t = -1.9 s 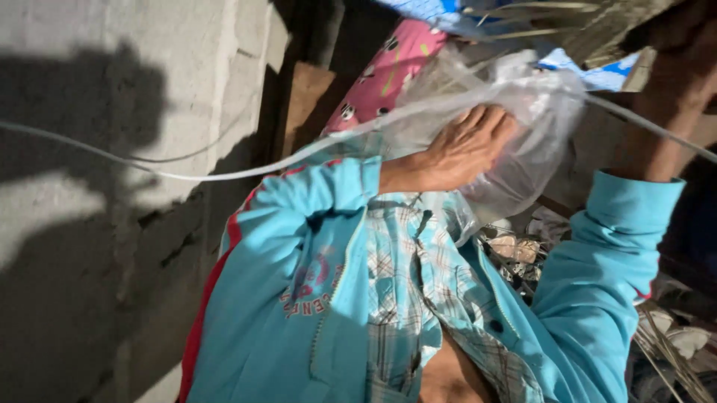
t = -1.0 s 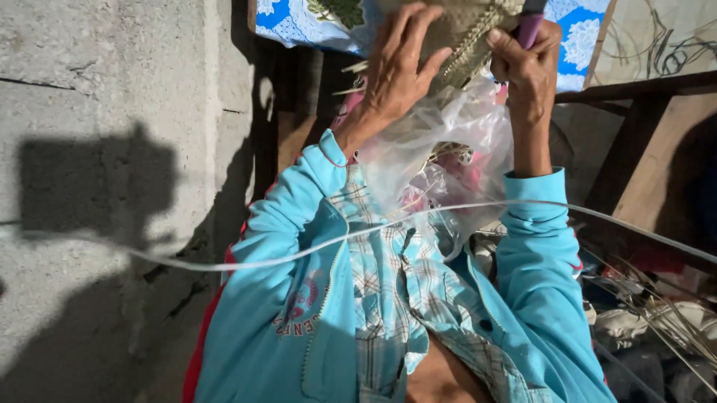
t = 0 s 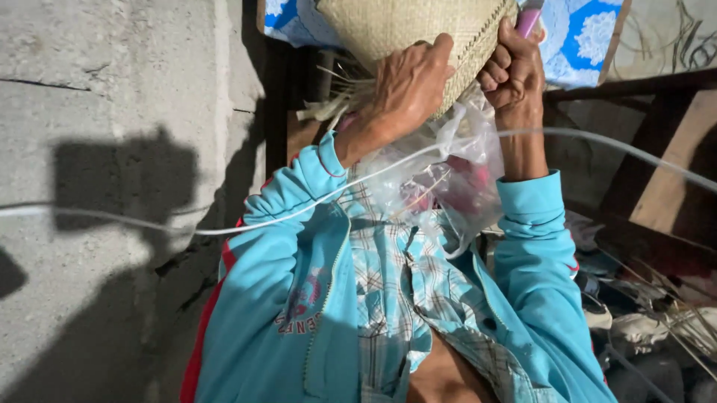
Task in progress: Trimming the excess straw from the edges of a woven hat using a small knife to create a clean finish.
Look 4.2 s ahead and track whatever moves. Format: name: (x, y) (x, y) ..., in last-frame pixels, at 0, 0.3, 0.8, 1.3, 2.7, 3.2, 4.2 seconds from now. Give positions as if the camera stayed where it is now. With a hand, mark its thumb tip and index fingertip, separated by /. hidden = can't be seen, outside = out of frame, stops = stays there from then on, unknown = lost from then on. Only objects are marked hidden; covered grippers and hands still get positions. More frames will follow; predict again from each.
woven straw hat: (420, 31) (419, 44) (427, 56) (425, 62) (411, 64) (415, 62) (406, 58)
small knife with purple handle: (529, 18) (524, 46) (477, 88) (470, 94) (457, 85) (458, 85) (447, 82)
left hand: (451, 67)/(439, 58) (449, 63)/(441, 52) (452, 59)/(450, 50) (448, 61)/(455, 48) (432, 73)/(435, 57) (437, 68)/(441, 55) (419, 72)/(434, 54)
right hand: (501, 24)/(512, 50) (506, 67)/(506, 72) (476, 112)/(482, 85) (470, 114)/(478, 89) (456, 100)/(465, 73) (455, 103)/(469, 78) (447, 99)/(457, 72)

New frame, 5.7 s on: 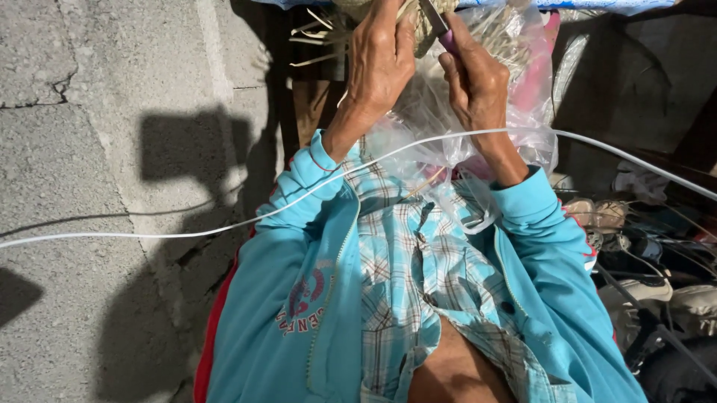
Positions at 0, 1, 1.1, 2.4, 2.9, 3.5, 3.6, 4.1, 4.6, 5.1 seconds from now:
woven straw hat: (394, 16) (391, 14) (391, 14) (394, 13) (381, 6) (385, 13) (385, 13) (383, 7) outside outside
small knife with purple handle: (443, 31) (437, 32) (435, 31) (439, 34) (432, 27) (436, 32) (438, 34) (435, 28) (420, 12) (415, 10)
left hand: (408, 14)/outside (404, 26)/(408, 8) (402, 26)/(406, 10) (402, 17)/(404, 12) (391, 17)/outside (394, 18)/outside (395, 19)/outside (391, 15)/outside (379, 10)/outside (373, 7)/outside
right hand: (441, 55)/(452, 19) (438, 49)/(440, 17) (435, 49)/(436, 17) (442, 55)/(445, 24) (436, 43)/(433, 15) (439, 54)/(437, 22) (441, 56)/(441, 25) (437, 48)/(432, 27) (424, 32)/(420, 11) (418, 29)/(416, 17)

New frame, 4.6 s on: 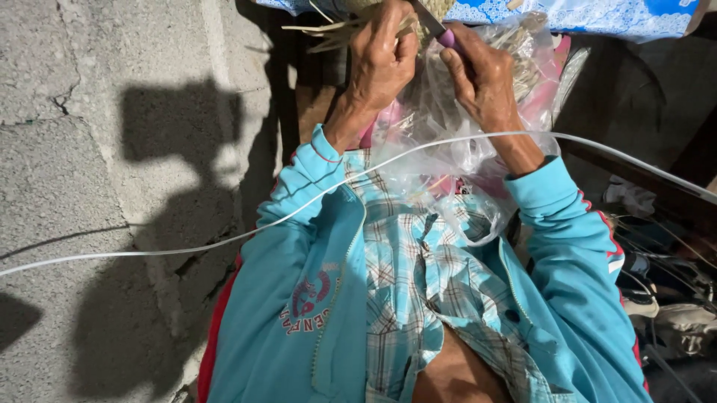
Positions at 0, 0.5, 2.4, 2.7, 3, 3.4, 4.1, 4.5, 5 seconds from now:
woven straw hat: (392, 9) (382, 8) outside outside outside outside (415, 102) (420, 102) (421, 101)
small knife with purple handle: (440, 31) (436, 29) (665, 126) (706, 87) outside (480, 1) (501, 142) (476, 144) (475, 147)
clear plastic bag of straw scraps: (465, 125) (465, 125) (512, 138) (528, 161) (523, 174) stops
left hand: (397, 25)/(407, 13) (391, 20)/(396, 10) (520, 137)/(528, 118) (497, 84)/(498, 86) outside (432, 11)/outside (461, 141)/(448, 137) (454, 138)/(449, 143) (451, 140)/(448, 145)
right hand: (444, 52)/(440, 29) (437, 49)/(435, 34) (635, 153)/(638, 156) (666, 111)/(659, 127) outside outside/(463, 12) (479, 166)/(477, 176) (479, 185)/(487, 165) (481, 187)/(485, 162)

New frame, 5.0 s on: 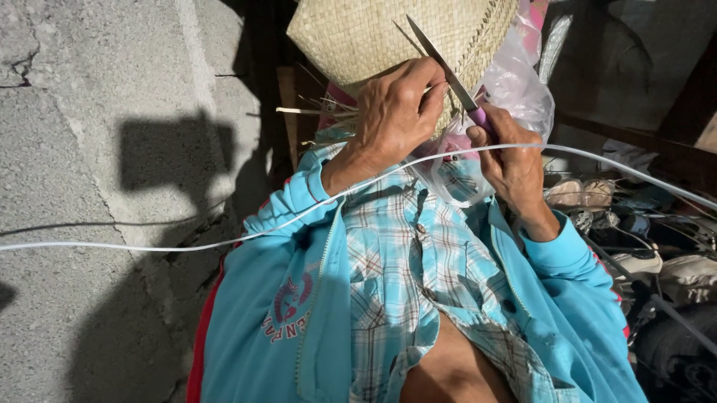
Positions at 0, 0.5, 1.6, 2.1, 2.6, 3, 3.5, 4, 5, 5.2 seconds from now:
woven straw hat: (401, 39) (395, 42) (393, 50) (389, 48) (387, 55) (391, 55) (392, 55) (386, 52) (365, 42) (365, 42)
small knife with purple handle: (462, 92) (445, 94) (438, 104) (432, 99) (424, 96) (430, 105) (431, 108) (424, 99) (552, 74) (564, 75)
clear plastic bag of straw scraps: (513, 98) (513, 98) (513, 98) (513, 98) (513, 98) (513, 98) (513, 98) (513, 98) (492, 100) (488, 101)
left hand: (437, 84)/(434, 88) (440, 87)/(440, 95) (423, 107)/(421, 112) (421, 103)/(419, 114) (395, 105)/(402, 101) (419, 110)/(413, 112) (424, 110)/(418, 118) (416, 100)/(417, 104) (492, 79)/(494, 79) (477, 67)/(480, 66)
right hand: (472, 132)/(474, 109) (456, 120)/(455, 107) (453, 133)/(453, 119) (446, 126)/(445, 114) (439, 121)/(438, 111) (445, 129)/(445, 120) (449, 135)/(450, 124) (439, 123)/(446, 121) (538, 110)/(543, 127) (544, 111)/(562, 133)

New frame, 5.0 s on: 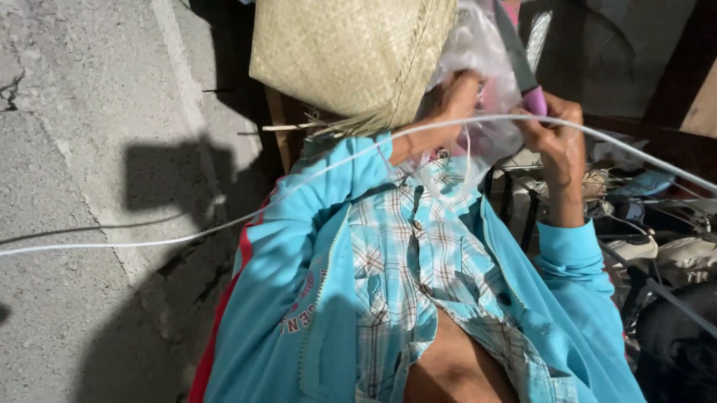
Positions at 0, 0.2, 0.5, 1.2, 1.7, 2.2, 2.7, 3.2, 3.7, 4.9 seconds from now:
woven straw hat: (350, 58) (350, 58) (350, 58) (333, 60) (340, 62) (335, 83) (342, 90) (346, 93) (350, 93) (347, 86)
small knife with purple handle: (524, 76) (534, 77) (542, 69) (405, 95) (417, 78) (430, 116) (429, 121) (410, 127) (413, 129) (442, 167)
left hand: (471, 83)/(474, 83) (458, 72)/(461, 71) (488, 92)/(481, 73) (383, 129)/(354, 97) (382, 136)/(345, 102) (397, 159)/(352, 131) (395, 132)/(382, 129) (391, 131)/(386, 134) (394, 132)/(399, 124) (399, 118)/(400, 123)
right hand: (515, 111)/(520, 128) (518, 112)/(537, 132) (527, 99)/(543, 109) (394, 125)/(396, 114) (386, 122)/(400, 126) (400, 138)/(407, 146) (411, 149)/(409, 153) (424, 163)/(425, 137) (431, 159)/(426, 137) (464, 177)/(467, 164)

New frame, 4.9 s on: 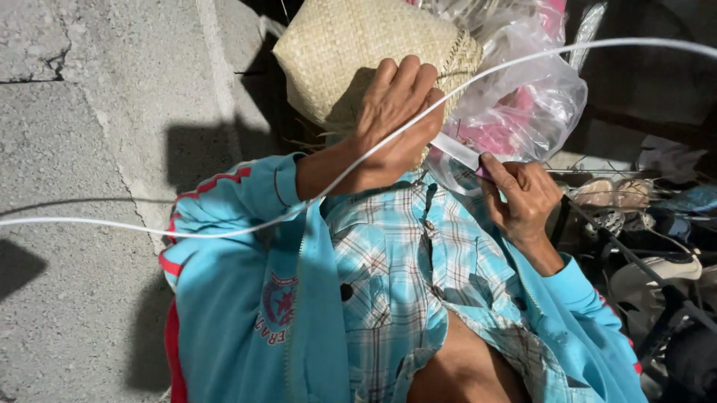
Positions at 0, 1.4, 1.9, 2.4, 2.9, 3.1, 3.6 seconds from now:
woven straw hat: (372, 65) (363, 63) (357, 77) (362, 75) (361, 77) stops
small knife with purple handle: (465, 157) (472, 106) (434, 114) (424, 132) (416, 130) (411, 129) (403, 126)
left hand: (422, 101)/(423, 107) (437, 120)/(399, 91) (412, 157)/(383, 139) (404, 133)/(401, 134) (402, 132)/(402, 134) (398, 130)/(401, 131) (395, 134)/(392, 132)
right hand: (487, 169)/(492, 155) (486, 143)/(485, 116) (452, 145)/(447, 120) (443, 160)/(435, 133) (440, 158)/(432, 134) (432, 154)/(425, 133) (427, 147)/(418, 128)

